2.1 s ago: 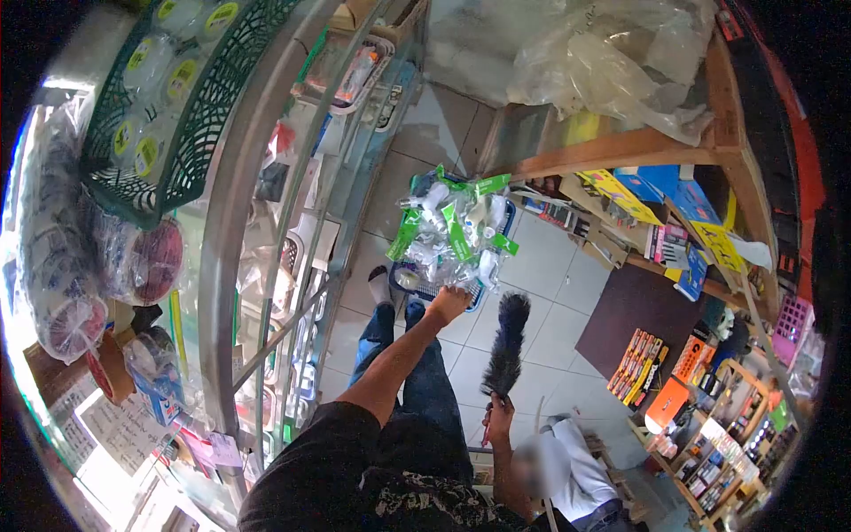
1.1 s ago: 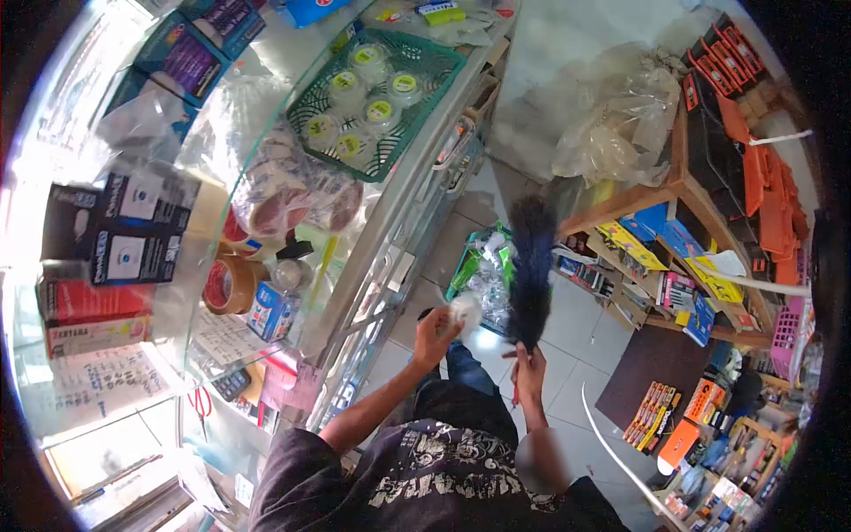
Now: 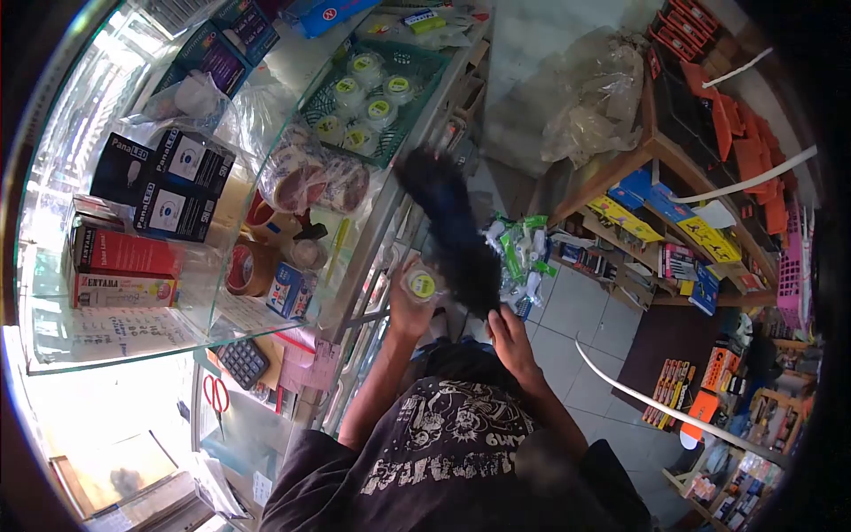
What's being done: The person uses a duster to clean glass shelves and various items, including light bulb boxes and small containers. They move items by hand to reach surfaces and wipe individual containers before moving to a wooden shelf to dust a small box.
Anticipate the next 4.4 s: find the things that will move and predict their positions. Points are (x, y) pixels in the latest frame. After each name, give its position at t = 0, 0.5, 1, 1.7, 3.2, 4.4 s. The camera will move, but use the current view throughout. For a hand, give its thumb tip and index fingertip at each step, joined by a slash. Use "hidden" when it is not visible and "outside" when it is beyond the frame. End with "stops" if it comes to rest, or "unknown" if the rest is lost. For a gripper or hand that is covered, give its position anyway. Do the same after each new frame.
black feather duster: (455, 239) (432, 267) (444, 279) (445, 262) (419, 239) (423, 244)
clear round container with green label: (420, 283) hidden hidden (382, 226) (352, 218) hidden
left hand: (405, 263)/(426, 255) (421, 241)/(442, 231) (366, 204)/(393, 196) (364, 198)/(395, 181) (375, 232)/(362, 195) (375, 237)/(378, 226)
right hand: (490, 315)/(488, 314) (493, 341)/(490, 341) (509, 360)/(506, 354) (494, 355)/(496, 358) (488, 332)/(498, 349) (490, 336)/(497, 349)

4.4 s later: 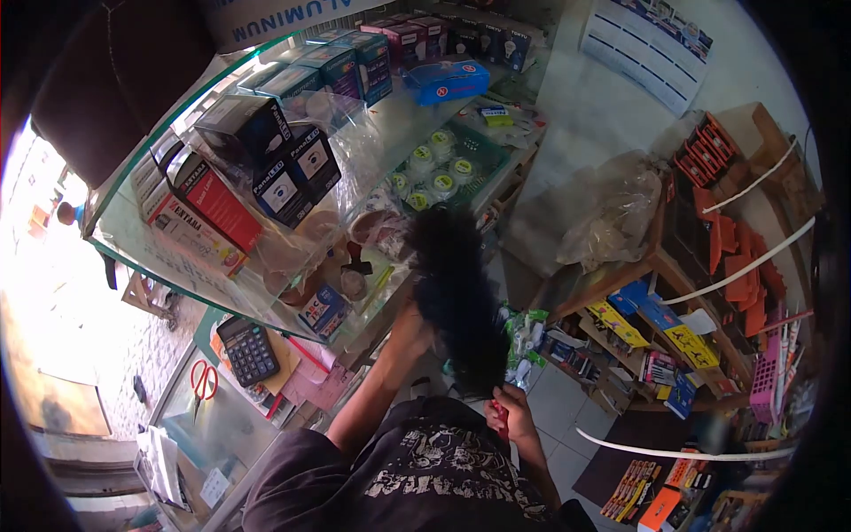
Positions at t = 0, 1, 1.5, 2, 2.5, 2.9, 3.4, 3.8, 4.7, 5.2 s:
black feather duster: (459, 303) (441, 310) (501, 246) (460, 281) (471, 299) (465, 301) (537, 210) (548, 179) (563, 268) (574, 289)
clear round container with green label: hidden hidden (467, 350) (419, 288) (425, 262) (419, 252) (499, 261) (479, 174) (469, 159) (482, 157)
left hand: (425, 286)/(430, 278) (415, 301)/(411, 279) (462, 319)/(464, 303) (409, 275)/(420, 262) (398, 235)/(422, 225) (394, 230)/(426, 222) (492, 260)/(485, 250) (479, 185)/(475, 199) (467, 161)/(445, 174) (498, 167)/(475, 182)
right hand: (496, 390)/(498, 403) (492, 390)/(493, 402) (485, 342)/(489, 330) (480, 370)/(480, 367) (487, 388)/(490, 398) (499, 379)/(501, 393) (507, 284)/(509, 281) (511, 240)/(511, 242) (532, 320)/(533, 325) (544, 337)/(543, 344)

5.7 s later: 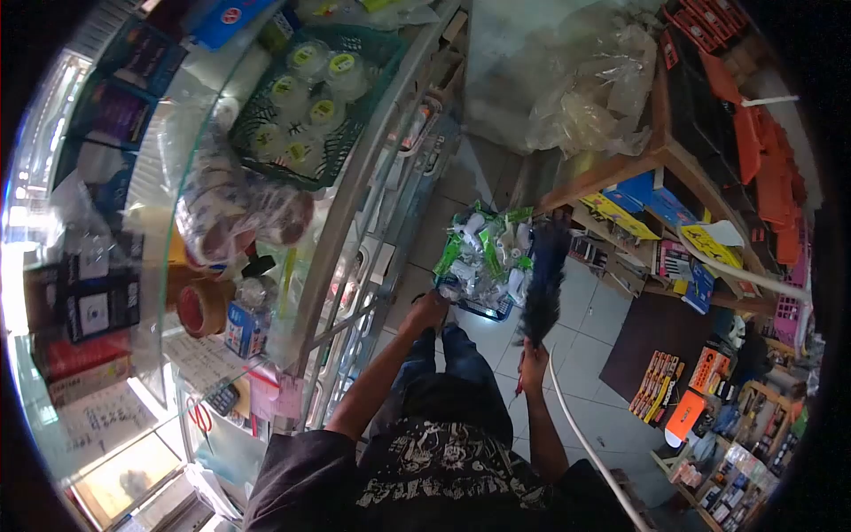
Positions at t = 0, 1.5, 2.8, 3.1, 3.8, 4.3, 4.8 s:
black feather duster: (544, 286) (534, 338) (452, 226) (398, 279) (394, 250) (396, 261) (366, 275)
clear round container with green label: hidden hidden (401, 304) (383, 292) (332, 259) (313, 248) (331, 244)
left hand: (451, 300)/(444, 295) (448, 301)/(449, 290) (381, 295)/(407, 279) (351, 268)/(387, 242) (320, 249)/(344, 225) (282, 242)/(310, 208) (283, 247)/(305, 211)
right hand: (526, 338)/(523, 344) (516, 379)/(513, 384) (476, 349)/(468, 359) (464, 373)/(463, 381) (445, 370)/(440, 361) stops

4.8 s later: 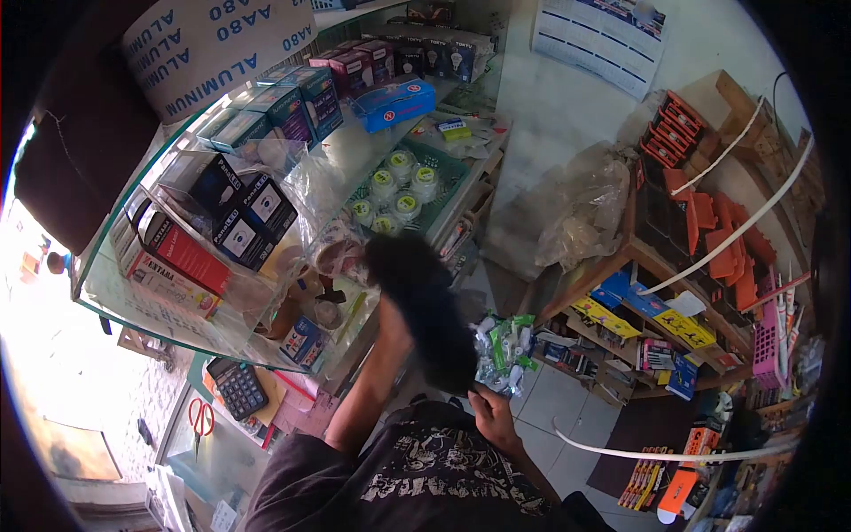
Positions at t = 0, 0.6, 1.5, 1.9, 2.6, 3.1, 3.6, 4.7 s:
black feather duster: (425, 314) (478, 287) (441, 303) (459, 296) (484, 248) (487, 162) (512, 234) (535, 391)
clear round container with green label: (416, 279) (427, 281) (415, 297) (422, 294) (432, 284) (449, 221) hidden (398, 230)
left hand: (391, 268)/(411, 251) (401, 272)/(415, 265) (386, 279)/(426, 267) (387, 276)/(431, 267) (402, 267)/(432, 262) (437, 219)/(439, 231) (402, 194)/(379, 192) (490, 288)/(474, 257)
right hand: (473, 393)/(470, 387) (489, 375)/(484, 385) (477, 387)/(477, 390) (477, 385)/(478, 391) (481, 328)/(479, 337) (472, 231)/(473, 231) (497, 294)/(496, 296) (526, 429)/(526, 432)

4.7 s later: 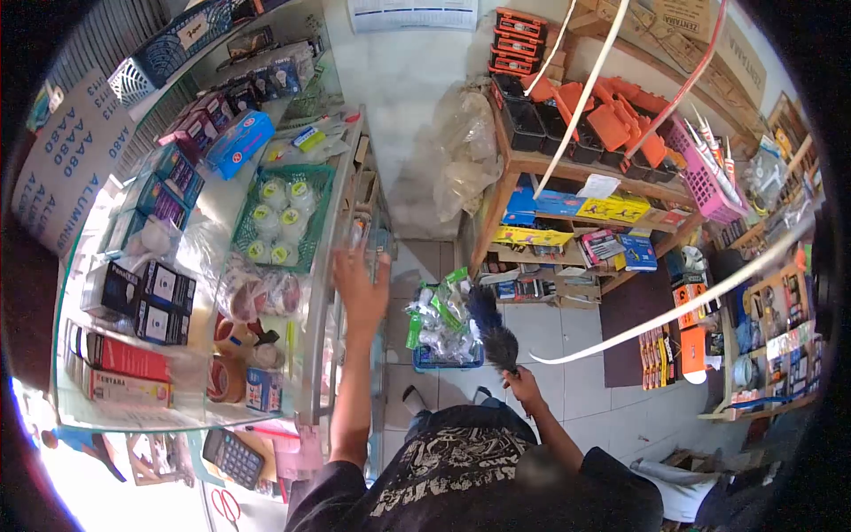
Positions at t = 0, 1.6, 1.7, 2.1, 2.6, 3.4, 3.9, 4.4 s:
black feather duster: (493, 332) (601, 338) (603, 333) (591, 334) (592, 334) (598, 342) (604, 328) (604, 324)
blue basket of packaged faucets: (447, 323) (447, 323) (442, 331) (437, 336) (445, 342) (495, 337) (480, 347) (480, 347)
left hand: (387, 262)/(360, 243) (493, 358)/(489, 356) (480, 354)/(471, 348) (467, 358)/(463, 348) (469, 360)/(464, 355) (540, 324)/(533, 322) (567, 201)/(557, 193) (570, 215)/(562, 211)
right hand: (504, 370)/(506, 373) (616, 359)/(614, 364) (615, 353)/(612, 358) (609, 349)/(610, 354) (609, 350)/(611, 355) (614, 360)/(614, 364) (620, 349)/(620, 353) (619, 346)/(620, 349)

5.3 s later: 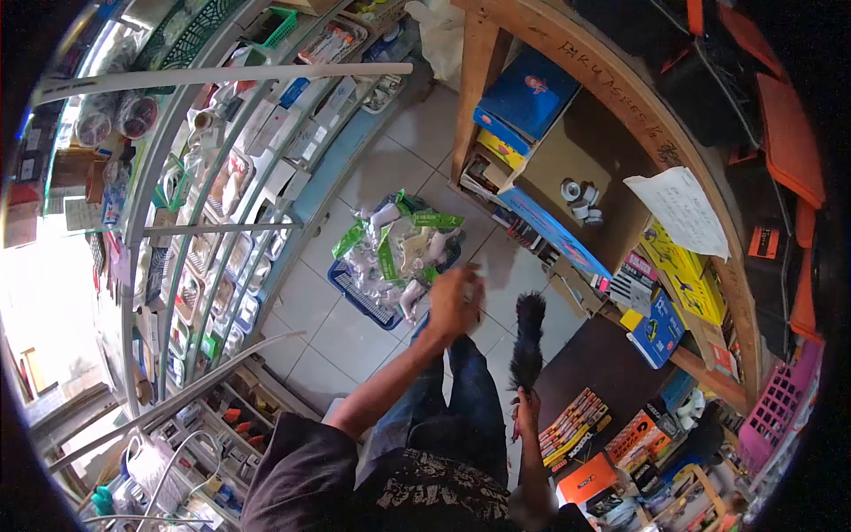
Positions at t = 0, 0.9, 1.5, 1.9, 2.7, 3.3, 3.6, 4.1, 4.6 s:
black feather duster: (527, 346) (532, 343) (528, 355) (556, 351) (506, 317) (402, 333) (419, 308) (464, 298) (462, 293)
white faucet in green-topped bag: (425, 243) (430, 258) (441, 316) (477, 338) (420, 327) (429, 288) (458, 290) (358, 330) (368, 308)
left hand: (478, 283)/(471, 271) (428, 267)/(422, 256) (382, 294)/(430, 275) (458, 342)/(467, 291) (396, 304)/(460, 262) (344, 314)/(384, 267) (311, 292)/(373, 266) (309, 282)/(371, 264) (319, 269)/(373, 248)
right hand: (521, 387)/(518, 390) (522, 388)/(520, 393) (522, 457)/(519, 457) (521, 463)/(525, 464) (494, 441)/(498, 452) (487, 434)/(498, 442) (501, 419)/(508, 431) (497, 418)/(504, 435) (481, 421)/(489, 432)

